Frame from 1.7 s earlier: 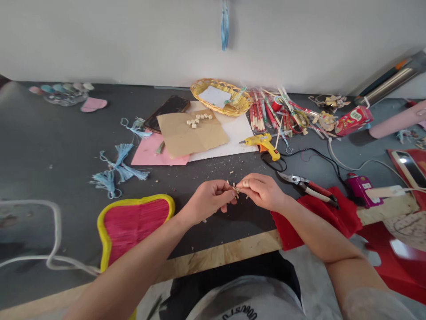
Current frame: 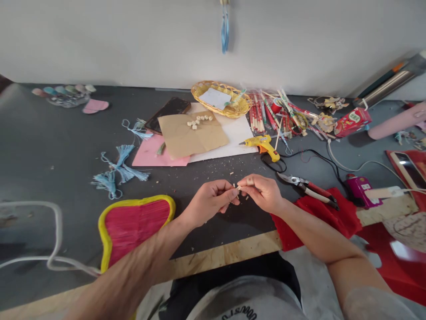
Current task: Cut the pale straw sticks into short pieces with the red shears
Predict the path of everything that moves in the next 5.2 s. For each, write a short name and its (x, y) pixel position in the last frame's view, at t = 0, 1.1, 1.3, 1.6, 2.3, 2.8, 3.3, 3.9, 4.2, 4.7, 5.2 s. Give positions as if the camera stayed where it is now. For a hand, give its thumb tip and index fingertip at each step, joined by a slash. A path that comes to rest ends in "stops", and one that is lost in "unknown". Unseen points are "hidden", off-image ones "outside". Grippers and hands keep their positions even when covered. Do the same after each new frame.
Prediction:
red-handled shears: (306, 187) (306, 187) (306, 187) (306, 187) (306, 187) (307, 188) (313, 161) (245, 171) (243, 175) (242, 176) (244, 180)
pale straw stick: (220, 200) (219, 201) (219, 201) (219, 201) (212, 196) (211, 197) (206, 194) (189, 182) (191, 181) (197, 188) (199, 191)
left hand: (240, 190)/(235, 199) (238, 191)/(236, 198) (237, 190)/(235, 198) (237, 190)/(235, 199) (229, 180)/(226, 189) (229, 180)/(224, 189) (221, 172)/(219, 179) (203, 163)/(204, 173) (205, 164)/(206, 173) (215, 173)/(213, 182) (220, 181)/(220, 190)
right hand: (242, 188)/(237, 187) (243, 188)/(238, 186) (243, 189)/(237, 186) (242, 189)/(238, 186) (239, 190)/(234, 192) (310, 194)/(311, 194) (304, 187)/(303, 175) (259, 187)/(244, 176) (258, 192)/(241, 180) (258, 193)/(243, 184) (247, 189)/(240, 166)

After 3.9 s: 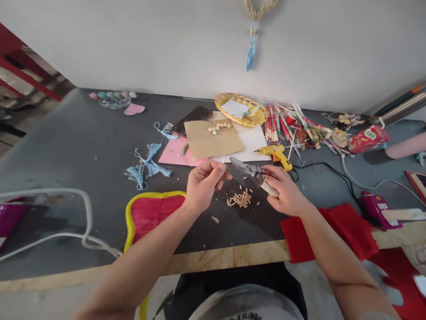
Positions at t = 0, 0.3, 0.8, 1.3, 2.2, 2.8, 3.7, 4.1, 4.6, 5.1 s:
red-handled shears: (260, 176) (257, 179) (256, 180) (258, 184) (258, 184) (260, 183) (259, 184) (259, 185) (259, 186) (265, 175)
pale straw stick: (211, 180) (212, 180) (217, 187) (219, 190) (220, 191) (222, 191) (221, 194) (222, 198) (222, 200) (223, 195)
left hand: (225, 164)/(223, 173) (226, 166)/(225, 173) (234, 175)/(231, 183) (238, 182)/(236, 191) (241, 181)/(236, 189) (241, 182)/(234, 189) (239, 182)/(236, 190) (239, 183)/(236, 191) (240, 185)/(237, 194) (237, 180)/(235, 187)
right hand: (271, 193)/(258, 181) (270, 198)/(255, 184) (270, 198)/(256, 188) (260, 194)/(255, 171) (265, 194)/(254, 173) (264, 193)/(255, 171) (263, 192)/(254, 171) (264, 193)/(254, 173) (264, 193)/(254, 174) (265, 184)/(264, 166)

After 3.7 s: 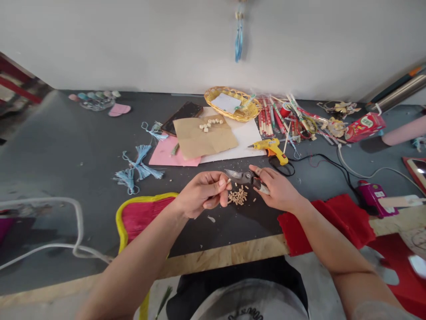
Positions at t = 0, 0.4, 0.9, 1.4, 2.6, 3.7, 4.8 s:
red-handled shears: (254, 180) (253, 181) (254, 183) (259, 172) hidden hidden (325, 192)
small wooden bead: hidden hidden hidden hidden hidden (219, 125) (243, 178)
left hand: (231, 182)/(228, 190) (231, 182)/(229, 191) (231, 185)/(229, 194) (229, 179)/(228, 186) (225, 169)/(228, 167) (223, 166)/(226, 170) (231, 174)/(231, 169)
right hand: (258, 189)/(248, 168) (260, 190)/(249, 170) (260, 190)/(248, 171) (260, 180)/(258, 162) (245, 138)/(239, 133) (223, 128)/(222, 127) (249, 183)/(240, 181)

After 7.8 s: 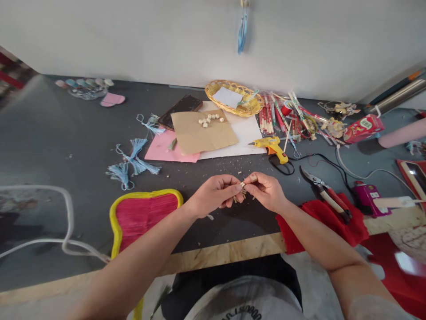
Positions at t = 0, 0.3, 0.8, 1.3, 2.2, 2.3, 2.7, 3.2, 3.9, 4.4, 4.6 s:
pale straw stick: (223, 200) (223, 200) (224, 199) (224, 198) (226, 197) (226, 197) (225, 198) (226, 197) (226, 197) (222, 189) (220, 188)
left hand: (245, 185)/(241, 194) (245, 188)/(243, 194) (244, 189)/(245, 193) (243, 189)/(240, 193) (243, 186)/(239, 192) (243, 186)/(239, 192) (244, 185)/(240, 192) (244, 185)/(240, 193) (242, 186)/(239, 192) (236, 177)/(232, 185) (234, 175)/(230, 181)

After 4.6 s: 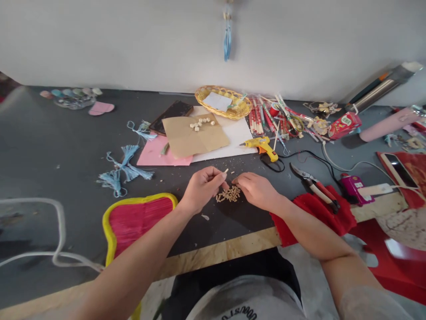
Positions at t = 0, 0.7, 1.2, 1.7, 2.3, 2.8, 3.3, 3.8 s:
red-handled shears: (314, 185) (320, 185) (277, 153) (261, 153) (264, 153) (265, 155) (279, 148) (260, 163)
pale straw stick: (214, 188) (210, 185) (205, 179) (206, 177) (218, 193) (221, 198) (217, 187) (205, 178)
left hand: (227, 174)/(223, 180) (223, 170)/(218, 178) (218, 164)/(216, 173) (218, 164)/(216, 172) (234, 182)/(230, 188) (239, 191)/(233, 196) (230, 178)/(227, 184) (216, 163)/(214, 170)
right hand: (240, 184)/(233, 186) (318, 184)/(320, 187) (274, 173)/(276, 166) (257, 170)/(258, 163) (261, 165)/(262, 161) (263, 161)/(265, 159) (279, 155)/(277, 159) (261, 177)/(255, 170)

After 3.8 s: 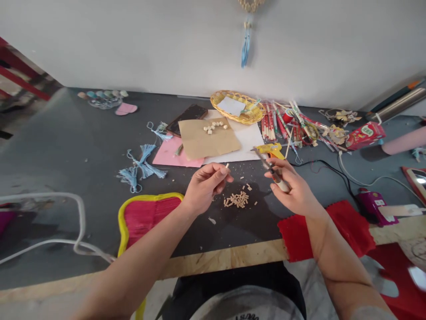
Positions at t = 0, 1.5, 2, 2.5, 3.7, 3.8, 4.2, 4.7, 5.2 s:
red-handled shears: (274, 172) (254, 182) (253, 182) (254, 181) (255, 183) (256, 183) (259, 176) (294, 170) (317, 179)
pale straw stick: (216, 182) (216, 188) (213, 191) (215, 189) (218, 195) (219, 195) (222, 200) (218, 196) (217, 192)
left hand: (227, 169)/(225, 175) (235, 179)/(231, 187) (236, 182)/(234, 188) (236, 179)/(232, 185) (234, 185)/(233, 192) (235, 185)/(233, 192) (238, 190)/(237, 199) (233, 180)/(232, 184) (229, 173)/(229, 178)
right hand: (271, 186)/(266, 178) (256, 189)/(252, 170) (261, 189)/(250, 170) (262, 187)/(252, 171) (263, 189)/(250, 171) (263, 189)/(251, 172) (262, 182)/(257, 166) (293, 179)/(300, 157) (314, 177)/(317, 165)

